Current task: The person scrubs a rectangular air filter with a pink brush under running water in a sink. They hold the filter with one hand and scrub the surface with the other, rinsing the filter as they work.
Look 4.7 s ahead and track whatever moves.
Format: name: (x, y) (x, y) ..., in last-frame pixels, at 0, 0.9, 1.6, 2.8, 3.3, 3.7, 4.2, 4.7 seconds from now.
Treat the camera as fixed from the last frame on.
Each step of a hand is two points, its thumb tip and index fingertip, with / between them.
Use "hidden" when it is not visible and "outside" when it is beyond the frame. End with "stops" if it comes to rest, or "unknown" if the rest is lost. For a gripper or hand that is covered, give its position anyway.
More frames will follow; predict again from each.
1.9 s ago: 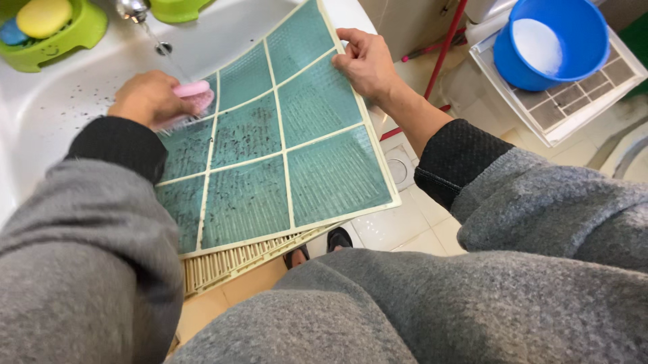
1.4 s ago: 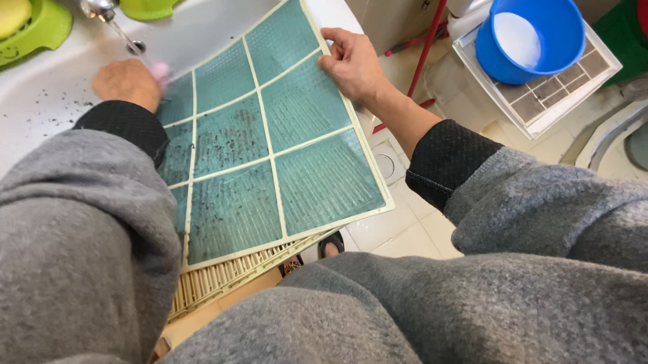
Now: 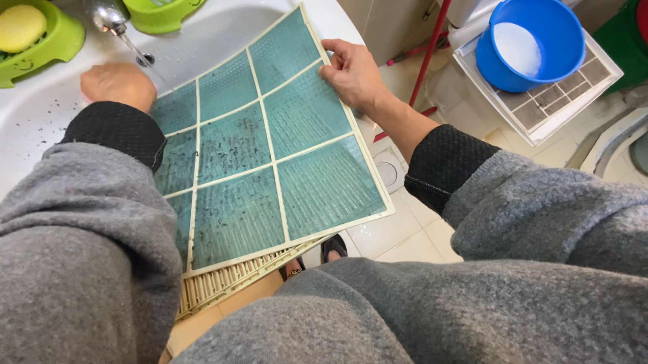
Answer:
pink scrub brush: (158, 81) (145, 97) (172, 66) (211, 87) (150, 80) (168, 87) (140, 79) (208, 73)
left hand: (136, 78)/(129, 82) (149, 62)/(147, 76) (180, 78)/(157, 72) (211, 99)/(188, 92) (169, 68)/(163, 65) (183, 78)/(170, 86) (155, 98)/(136, 94) (206, 77)/(196, 82)

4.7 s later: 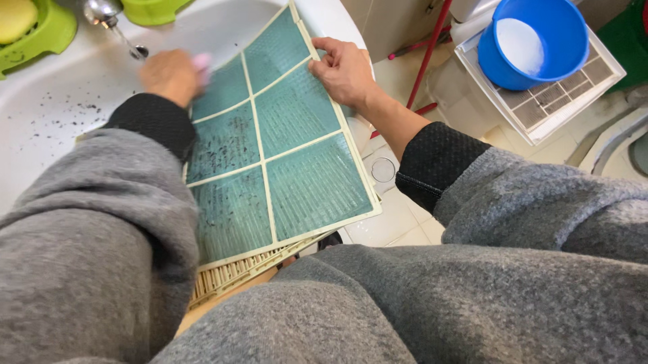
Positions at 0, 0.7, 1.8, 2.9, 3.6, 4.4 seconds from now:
pink scrub brush: (200, 69) (207, 47) (197, 66) (154, 61) (203, 74) (148, 89)
left hand: (199, 73)/(189, 78) (200, 65)/(183, 64) (210, 83)/(196, 76) (153, 60)/(142, 68) (205, 92)/(184, 85) (158, 87)/(133, 92)

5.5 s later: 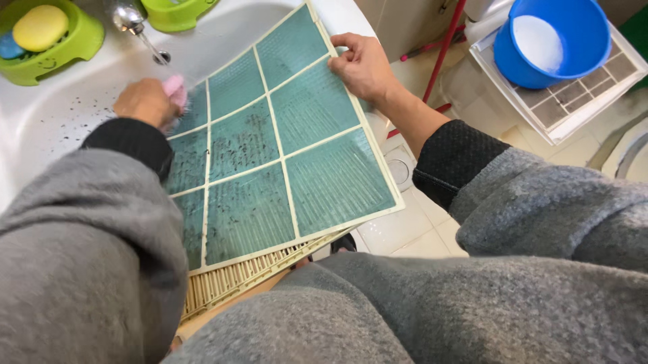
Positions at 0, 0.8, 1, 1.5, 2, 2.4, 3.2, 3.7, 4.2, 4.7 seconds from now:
pink scrub brush: (174, 93) (159, 86) (183, 112) (156, 102) (174, 80) (184, 80) (193, 78) (208, 86) (187, 92) (162, 80)
left hand: (189, 99)/(183, 99) (183, 83)/(149, 83) (198, 123)/(175, 113) (172, 113)/(148, 101) (181, 87)/(166, 83) (189, 82)/(176, 86) (191, 100)/(181, 96) (195, 96)/(190, 90) (184, 102)/(181, 99) (176, 85)/(160, 86)
right hand: (334, 63)/(330, 46) (354, 86)/(355, 68) (349, 88)/(354, 59) (346, 85)/(356, 61) (344, 86)/(352, 63) (344, 85)/(352, 62) (344, 87)/(352, 64) (342, 86)/(348, 62) stops

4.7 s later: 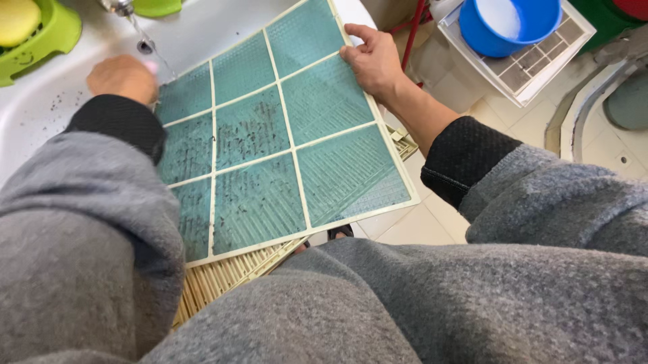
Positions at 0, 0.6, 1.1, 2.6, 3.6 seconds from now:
pink scrub brush: (151, 69) (182, 77) (176, 74) (168, 108) (201, 58)
left hand: (166, 73)/(149, 76) (178, 94)/(167, 99) (176, 74)/(167, 88) (157, 81)/(165, 93) (204, 52)/(192, 61)

